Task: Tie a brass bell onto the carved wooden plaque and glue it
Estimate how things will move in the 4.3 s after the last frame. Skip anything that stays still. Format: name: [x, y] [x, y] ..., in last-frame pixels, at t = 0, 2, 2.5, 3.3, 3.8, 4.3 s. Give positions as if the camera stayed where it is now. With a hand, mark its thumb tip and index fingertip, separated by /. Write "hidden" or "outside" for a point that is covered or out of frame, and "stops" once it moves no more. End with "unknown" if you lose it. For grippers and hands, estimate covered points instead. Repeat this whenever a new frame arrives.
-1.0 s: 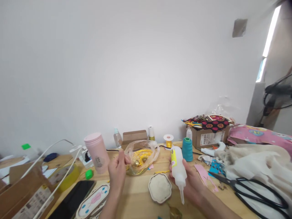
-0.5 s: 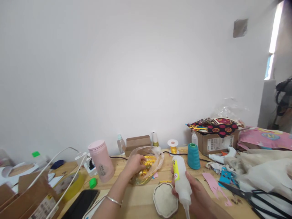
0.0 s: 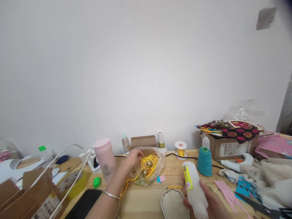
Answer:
white glue bottle with yellow label: [194, 190] hidden hidden [194, 189] [193, 184] [193, 187]
left hand: [144, 156]/[143, 157] [148, 168]/[154, 166] [152, 165]/[151, 166] [156, 164]/[155, 162] [154, 164]/[152, 164] unknown

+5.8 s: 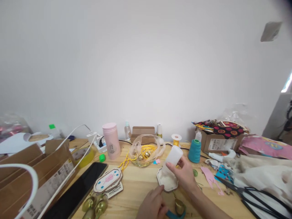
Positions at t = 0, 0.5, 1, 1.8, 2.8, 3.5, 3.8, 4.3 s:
white glue bottle with yellow label: [173, 159] [171, 161] [169, 163] [169, 163] [186, 152] stops
left hand: [164, 205]/[166, 207] [165, 207]/[166, 209] [165, 208]/[168, 209] [165, 208]/[169, 210] [161, 174]/[161, 173] [163, 178]/[166, 178] [160, 184]/[163, 177] [163, 194]/[164, 180]
right hand: [166, 160]/[169, 152] [165, 166]/[167, 160] [164, 168]/[166, 161] [164, 169]/[167, 161] [189, 148]/[186, 145] [186, 149]/[184, 147] stops

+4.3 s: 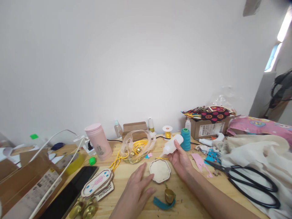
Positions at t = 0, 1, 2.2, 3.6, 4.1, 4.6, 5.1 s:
white glue bottle with yellow label: [172, 144] [173, 144] [175, 148] [170, 149] [171, 149] [171, 145] [165, 147]
left hand: [153, 189]/[154, 175] [152, 190]/[154, 174] [134, 144]/[135, 142] [142, 144]/[142, 143] [139, 133]/[138, 134] [153, 151]/[153, 150] [155, 159]/[158, 159]
right hand: [175, 140]/[173, 139] [175, 140]/[172, 139] [177, 141]/[169, 141] [172, 141]/[166, 143] [172, 141]/[167, 144] [166, 146]/[169, 140] [160, 152]/[164, 146]

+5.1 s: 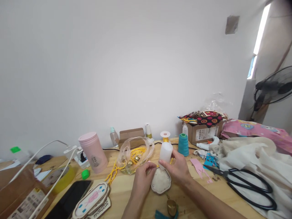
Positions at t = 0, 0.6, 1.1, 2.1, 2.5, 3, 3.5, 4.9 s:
white glue bottle with yellow label: [165, 155] [166, 154] [171, 151] [179, 145] [179, 145] [178, 146] [178, 146] [183, 142]
left hand: [156, 168]/[158, 167] [156, 172]/[160, 173] [157, 171]/[160, 171] [163, 179]/[167, 174] [164, 181]/[167, 174] [160, 174]/[162, 166] [164, 181]/[164, 170] [155, 171]/[155, 173]
right hand: [161, 160]/[164, 153] [161, 161]/[164, 155] [165, 154]/[169, 147] [174, 145]/[177, 142] [174, 145]/[177, 142] [173, 146]/[176, 142] [174, 146]/[176, 142] [187, 138]/[179, 137]

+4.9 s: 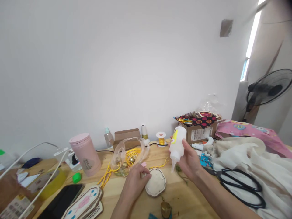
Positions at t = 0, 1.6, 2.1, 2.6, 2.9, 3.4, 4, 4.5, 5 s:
white glue bottle with yellow label: [177, 144] [175, 156] [173, 157] stops
right hand: [182, 140]/[174, 139] [176, 150]/[173, 148] [174, 150]/[168, 150] [176, 148]/[167, 149] [175, 148]/[168, 148] [174, 148]/[168, 149] stops

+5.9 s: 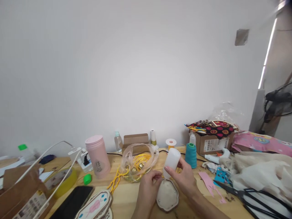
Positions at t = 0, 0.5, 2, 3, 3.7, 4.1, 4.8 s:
white glue bottle with yellow label: [171, 162] [172, 164] [171, 166] [183, 158] [185, 156] [186, 157] [182, 161]
left hand: [163, 177]/[165, 175] [162, 180]/[165, 178] [162, 184]/[167, 185] [164, 184]/[168, 179] [164, 199]/[165, 180] [168, 204]/[166, 182] [144, 163]/[143, 158]
right hand: [167, 166]/[170, 161] [167, 169]/[171, 164] [166, 172]/[169, 167] [178, 158]/[181, 153] [181, 156]/[183, 154] [182, 156]/[183, 153] [179, 159]/[180, 156]

